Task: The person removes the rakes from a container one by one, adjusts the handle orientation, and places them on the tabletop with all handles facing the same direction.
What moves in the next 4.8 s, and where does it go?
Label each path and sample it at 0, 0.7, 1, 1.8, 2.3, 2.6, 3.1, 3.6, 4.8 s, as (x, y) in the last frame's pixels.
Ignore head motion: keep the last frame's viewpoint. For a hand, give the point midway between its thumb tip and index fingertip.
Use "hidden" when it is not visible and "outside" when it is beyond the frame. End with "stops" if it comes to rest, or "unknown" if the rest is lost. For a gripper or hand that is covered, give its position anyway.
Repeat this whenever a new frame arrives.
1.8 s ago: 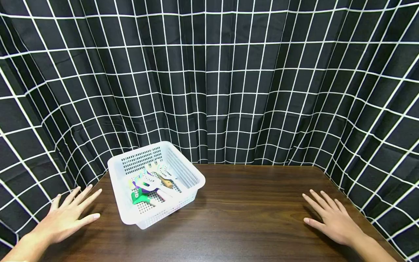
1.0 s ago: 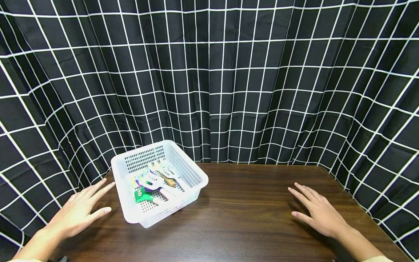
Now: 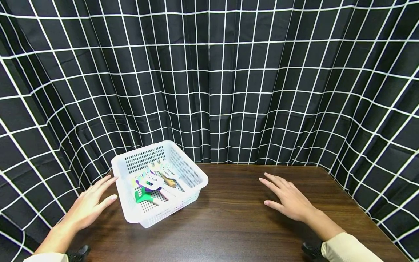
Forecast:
left hand: (121, 186) (122, 177) stops
right hand: (266, 191) (245, 187) (238, 186) (216, 180) (203, 176) (199, 168) (187, 166) (175, 170) (169, 189)

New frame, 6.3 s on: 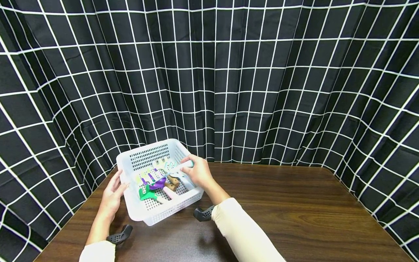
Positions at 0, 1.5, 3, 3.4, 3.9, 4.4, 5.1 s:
turquoise hand rake: (172, 172) (211, 158) (228, 171) (225, 173) (222, 174) stops
right hand: (186, 166) (230, 160) (241, 174) (237, 180) (234, 183) (233, 184) (236, 176)

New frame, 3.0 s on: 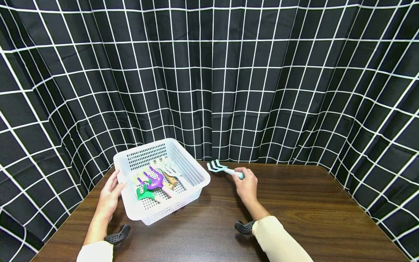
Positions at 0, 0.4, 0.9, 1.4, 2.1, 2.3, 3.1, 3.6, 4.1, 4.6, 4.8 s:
right hand: (238, 173) (234, 179) (232, 182) (231, 182) (234, 175) (232, 171) (207, 164) (195, 165) (186, 167) (178, 171) (175, 175)

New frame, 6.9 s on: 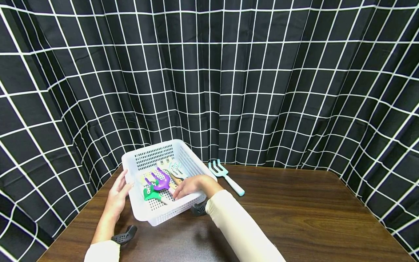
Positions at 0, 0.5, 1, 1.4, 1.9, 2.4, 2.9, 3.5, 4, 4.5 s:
purple rake with pink handle: (169, 188) (170, 181) (171, 176) (174, 174) (180, 172) (200, 165) (218, 161) (233, 161) (244, 166) (251, 171)
right hand: (179, 199) (180, 189) (185, 177) (188, 171) (196, 165) (219, 162) (238, 161) (254, 161) (261, 166) (269, 171)

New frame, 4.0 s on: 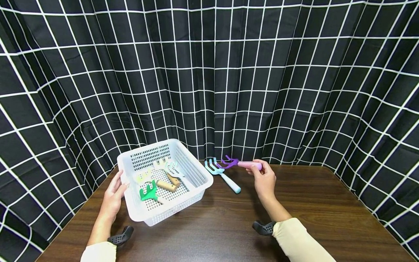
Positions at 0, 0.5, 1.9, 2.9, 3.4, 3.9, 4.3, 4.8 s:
purple rake with pink handle: (239, 164) (247, 168) (242, 173) stops
right hand: (257, 163) (264, 168) (260, 182) (259, 172) (248, 163) (231, 155) (214, 158) (200, 162)

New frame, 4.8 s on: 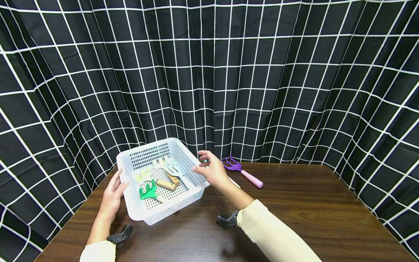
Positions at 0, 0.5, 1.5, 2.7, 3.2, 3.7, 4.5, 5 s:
pale gray-blue hand rake: (181, 176) (181, 176) (181, 176) (178, 178) (178, 174) (176, 169) (181, 168) (191, 168)
right hand: (199, 161) (190, 163) (181, 174) (177, 181) (181, 176) (187, 166) (196, 155) (205, 153)

